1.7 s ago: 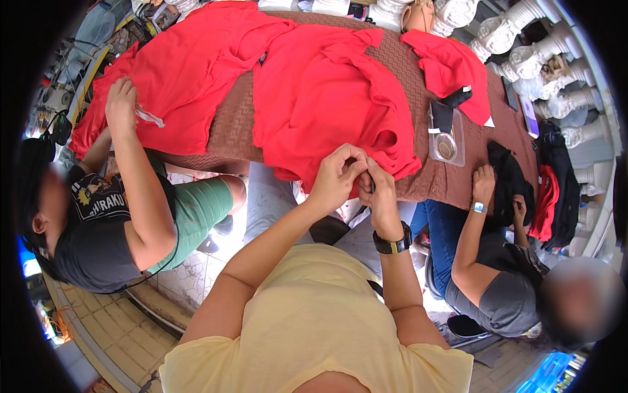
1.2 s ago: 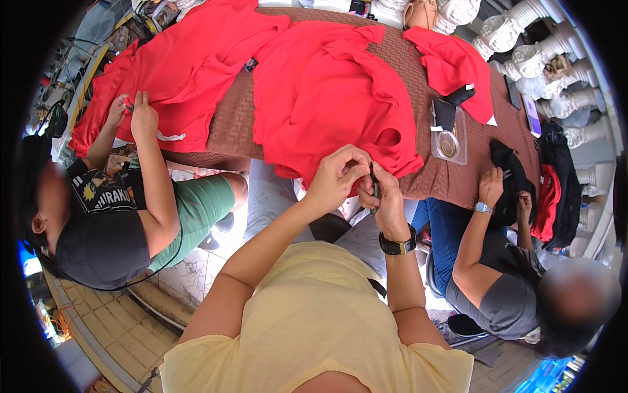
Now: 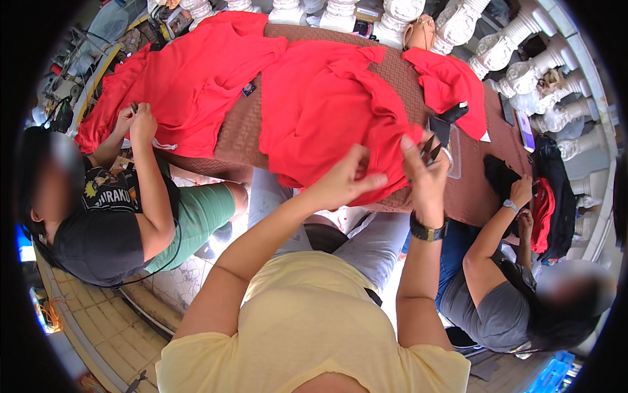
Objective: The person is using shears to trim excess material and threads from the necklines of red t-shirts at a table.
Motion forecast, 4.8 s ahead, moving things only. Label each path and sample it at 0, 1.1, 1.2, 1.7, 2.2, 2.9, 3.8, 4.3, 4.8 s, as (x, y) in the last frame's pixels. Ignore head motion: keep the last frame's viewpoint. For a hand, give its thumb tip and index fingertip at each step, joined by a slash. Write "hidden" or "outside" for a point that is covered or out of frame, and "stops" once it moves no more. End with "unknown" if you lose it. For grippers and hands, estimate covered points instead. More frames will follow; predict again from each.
small black thread shears: (429, 154) (394, 164) (377, 168) (366, 161) (365, 159) (365, 180) (352, 175) (363, 167) (365, 165)
left hand: (381, 179)/(375, 160) (329, 214)/(334, 206) (317, 203)/(326, 196) (292, 147)/(286, 137) (343, 153)/(339, 149) (332, 143)/(334, 147) (337, 156)/(337, 161) (340, 154)/(337, 154) (332, 150)/(333, 155)
right hand: (404, 142)/(406, 142) (382, 157)/(379, 148) (368, 163)/(362, 157) (358, 165)/(356, 156) (349, 158)/(347, 153) (372, 148)/(352, 164) (349, 158)/(347, 178) (350, 163)/(350, 156) (353, 156)/(353, 152)

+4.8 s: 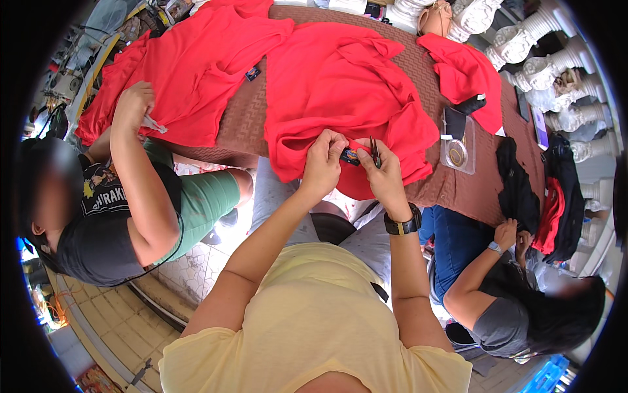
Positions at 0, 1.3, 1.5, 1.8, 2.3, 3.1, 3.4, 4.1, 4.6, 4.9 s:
small black thread shears: (376, 157) (397, 175) (384, 164) (419, 139) (426, 131) (361, 201) (394, 137) (397, 163) (399, 186) (416, 164)
left hand: (341, 140)/(342, 145) (336, 179)/(340, 164) (322, 151)/(322, 138) (306, 130)/(297, 121) (306, 119)/(304, 103) (256, 132)/(254, 137) (247, 125)/(244, 125) (256, 114)/(240, 86) (295, 190)/(296, 125) (333, 165)/(324, 135)
right hand: (363, 147)/(363, 142) (382, 168)/(385, 153) (381, 168)/(378, 150) (411, 138)/(414, 126) (415, 121)/(421, 113) (342, 196)/(348, 183) (378, 127)/(387, 112) (335, 198)/(342, 193) (373, 173)/(372, 160) (380, 154)/(386, 148)

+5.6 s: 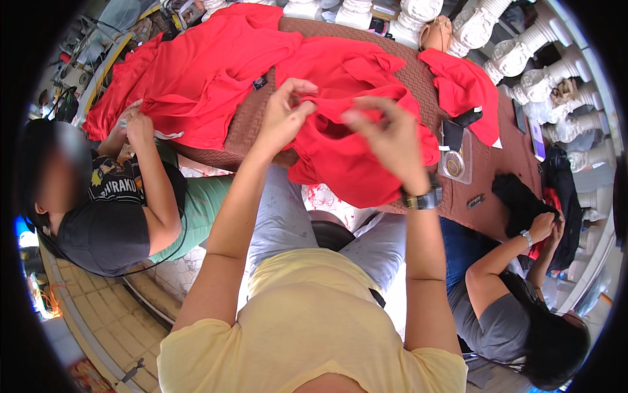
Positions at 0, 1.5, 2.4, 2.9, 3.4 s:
small black thread shears: (385, 124) (398, 157) (387, 148) stops
left hand: (312, 106)/(317, 90) (355, 137)/(355, 125) (355, 151)/(351, 128) (353, 142)/(351, 133) (353, 140)/(350, 142)
right hand: (349, 120)/(361, 105) (377, 141)/(375, 147) (370, 141)/(374, 134) (364, 134)/(365, 135) (374, 128)/(379, 126)

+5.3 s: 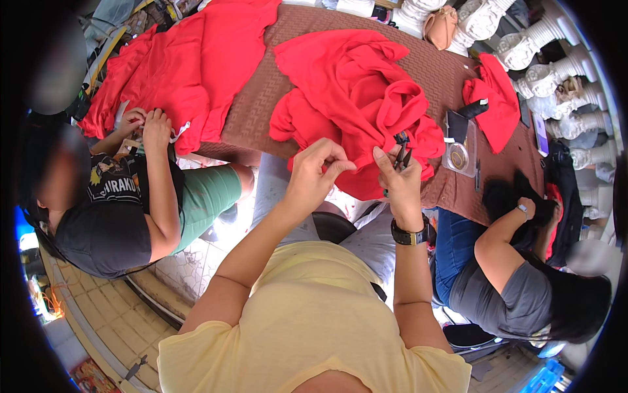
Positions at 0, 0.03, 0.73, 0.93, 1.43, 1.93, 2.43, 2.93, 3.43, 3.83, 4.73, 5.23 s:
small black thread shears: (400, 162) (401, 161) (404, 165) (406, 165) (407, 165) (376, 167) (378, 168) (373, 166) (370, 160) (405, 149) (395, 159) (365, 168)
left hand: (352, 167)/(345, 158) (354, 165)/(346, 156) (367, 158)/(363, 145) (366, 154)/(364, 146) (364, 147)/(364, 146) (366, 149)/(366, 150) (367, 149)/(366, 150) (368, 155)/(366, 156) (366, 152)/(364, 150) (371, 171)/(359, 160) (362, 150)/(356, 149) (356, 154)/(355, 151)
right hand: (375, 151)/(378, 157) (376, 151)/(379, 156) (376, 153)/(384, 145) (377, 153)/(389, 145) (379, 151)/(391, 147) (384, 159)/(369, 178) (382, 156)/(374, 180) (378, 152)/(366, 178) (377, 153)/(371, 182) (386, 140)/(382, 146) (375, 147)/(373, 153) (372, 155)/(359, 180)

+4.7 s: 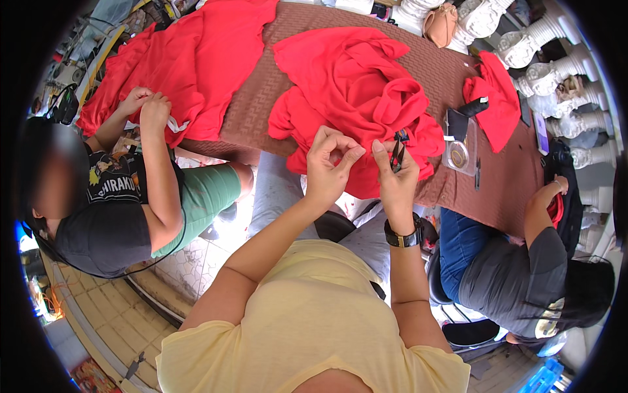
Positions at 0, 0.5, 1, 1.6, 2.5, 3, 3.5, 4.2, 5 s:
small black thread shears: (396, 158) (366, 167) (399, 167) (407, 150) (419, 150) (359, 162) (371, 162) (387, 172) (449, 167)
left hand: (363, 149)/(357, 148) (357, 152)/(356, 149) (337, 196)/(332, 192) (339, 128)/(333, 121) (359, 140)/(356, 137) (350, 143)/(351, 142) (347, 168)/(346, 162) (341, 134)/(344, 121) (278, 74)/(270, 63)
right hand: (376, 145)/(374, 152) (373, 154)/(359, 179) (383, 152)/(385, 173) (399, 134)/(396, 152) (411, 138)/(403, 148) (367, 146)/(351, 168) (377, 141)/(366, 167) (360, 158)/(370, 145) (424, 156)/(434, 151)

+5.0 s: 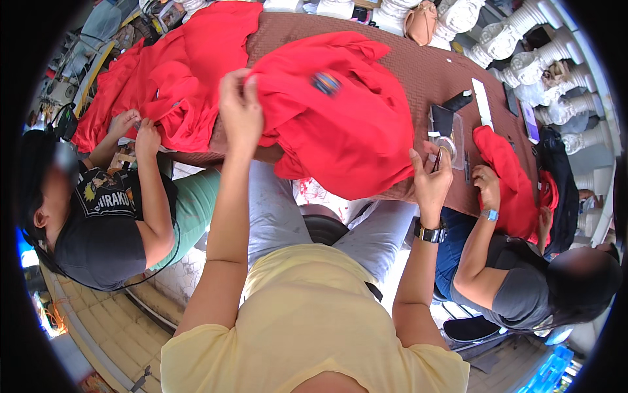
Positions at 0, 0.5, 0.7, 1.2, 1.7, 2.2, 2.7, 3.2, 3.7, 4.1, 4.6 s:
small black thread shears: (436, 162) (399, 125) (392, 120) (374, 177) (362, 146) (350, 156) (337, 165) (339, 163) (379, 153) (353, 162) (360, 165)
left hand: (262, 83)/(254, 73) (351, 148)/(352, 135) (349, 135)/(344, 130) (299, 125)/(299, 118) (333, 157)/(326, 149) (329, 149)/(325, 146) (324, 149)/(325, 147) (326, 152)/(326, 150) (316, 199)/(314, 193) (320, 164)/(314, 156) (320, 187)/(317, 175)
right hand: (409, 153)/(419, 147) (382, 119)/(390, 114) (371, 114)/(375, 112) (356, 169)/(358, 161) (345, 136)/(346, 131) (321, 204)/(325, 200) (339, 144)/(328, 171) (335, 139)/(334, 165) (359, 144)/(357, 144) (339, 163)/(344, 152) (337, 166)/(340, 161)

